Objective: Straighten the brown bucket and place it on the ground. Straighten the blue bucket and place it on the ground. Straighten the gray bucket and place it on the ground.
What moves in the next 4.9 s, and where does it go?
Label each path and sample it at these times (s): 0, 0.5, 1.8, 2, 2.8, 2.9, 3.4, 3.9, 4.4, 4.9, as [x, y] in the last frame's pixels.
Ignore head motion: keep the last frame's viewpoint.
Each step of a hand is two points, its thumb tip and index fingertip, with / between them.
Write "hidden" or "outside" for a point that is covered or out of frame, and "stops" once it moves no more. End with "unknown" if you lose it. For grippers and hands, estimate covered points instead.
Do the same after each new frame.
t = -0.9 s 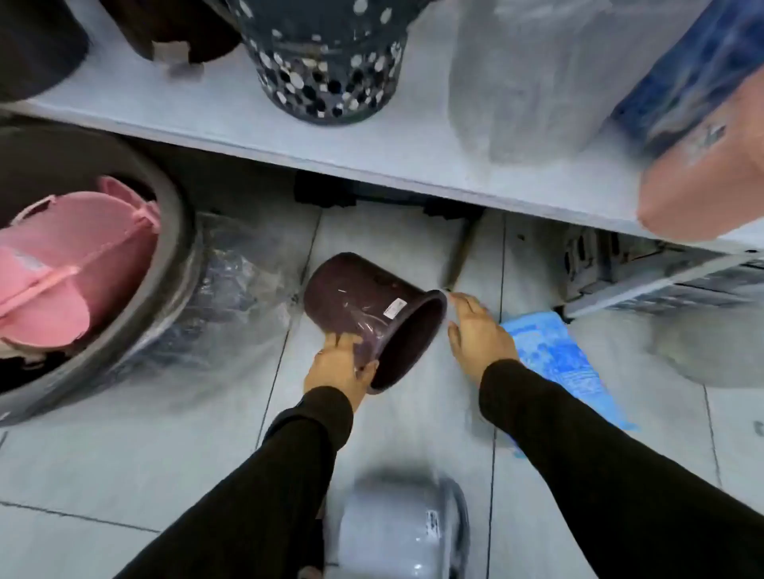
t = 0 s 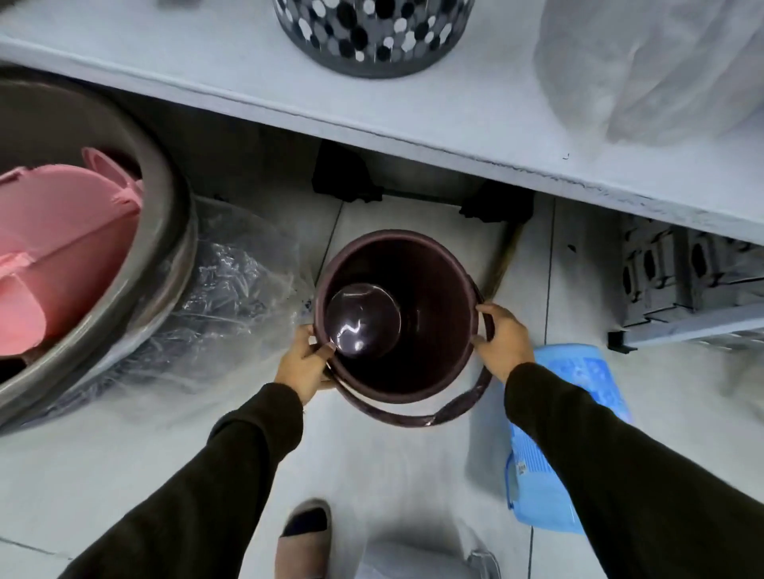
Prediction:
brown bucket: [396, 316] [363, 298] stops
blue bucket: [567, 430] [567, 430] [710, 495] [688, 441] [672, 405] [672, 405] [672, 405] [672, 405] [672, 405] [676, 413]
small gray bucket: [424, 563] [424, 563] [424, 563] [424, 563] [424, 563] [424, 563] [407, 564] [470, 482] [484, 536] [484, 536]
left hand: [325, 346]/[324, 334] [313, 332]/[288, 317] [630, 472]/[613, 408] [626, 450]/[613, 403] outside/[624, 534] outside/[612, 574] outside outside outside/[502, 550] [680, 480]/[651, 489]
right hand: [471, 337]/[475, 308] [453, 354]/[460, 330] outside outside outside/[759, 559] outside outside outside [686, 566]/[694, 539] [724, 498]/[717, 489]

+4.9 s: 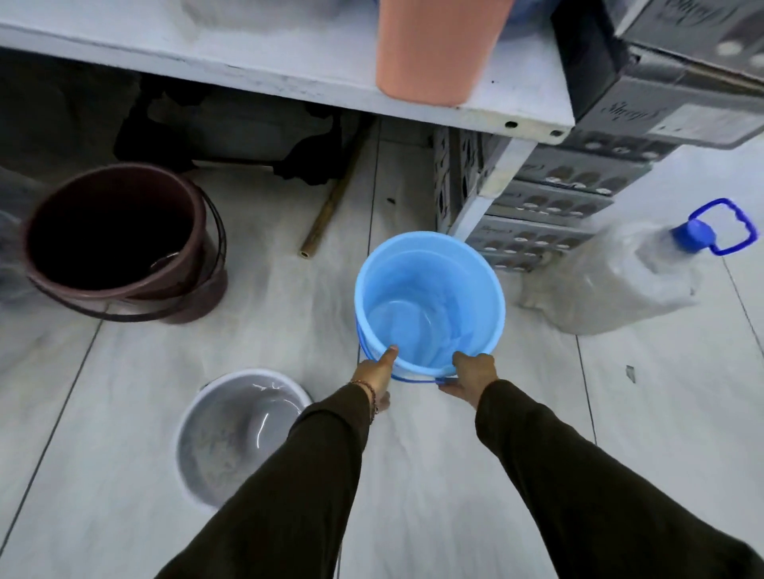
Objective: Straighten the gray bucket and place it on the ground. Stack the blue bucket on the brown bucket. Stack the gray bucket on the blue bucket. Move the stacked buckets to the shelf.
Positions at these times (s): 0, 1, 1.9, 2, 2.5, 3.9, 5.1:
brown bucket: [125, 244] [125, 244] [125, 244] [125, 244] [125, 244] [125, 244] outside
blue bucket: [430, 306] [18, 188] [103, 255] [103, 255] [103, 255] [103, 255] outside
small gray bucket: [239, 437] [239, 437] [239, 437] [239, 437] [259, 432] [102, 250] outside
left hand: [396, 344]/[389, 363] outside [1, 335]/[8, 347] [29, 370]/[49, 378] [211, 487]/[189, 455] [38, 305]/outside outside
right hand: [450, 360]/[460, 360] [81, 192]/[104, 164] [170, 318]/[213, 295] [199, 346]/[238, 321] [297, 466]/[308, 478] [138, 280]/[200, 269] outside

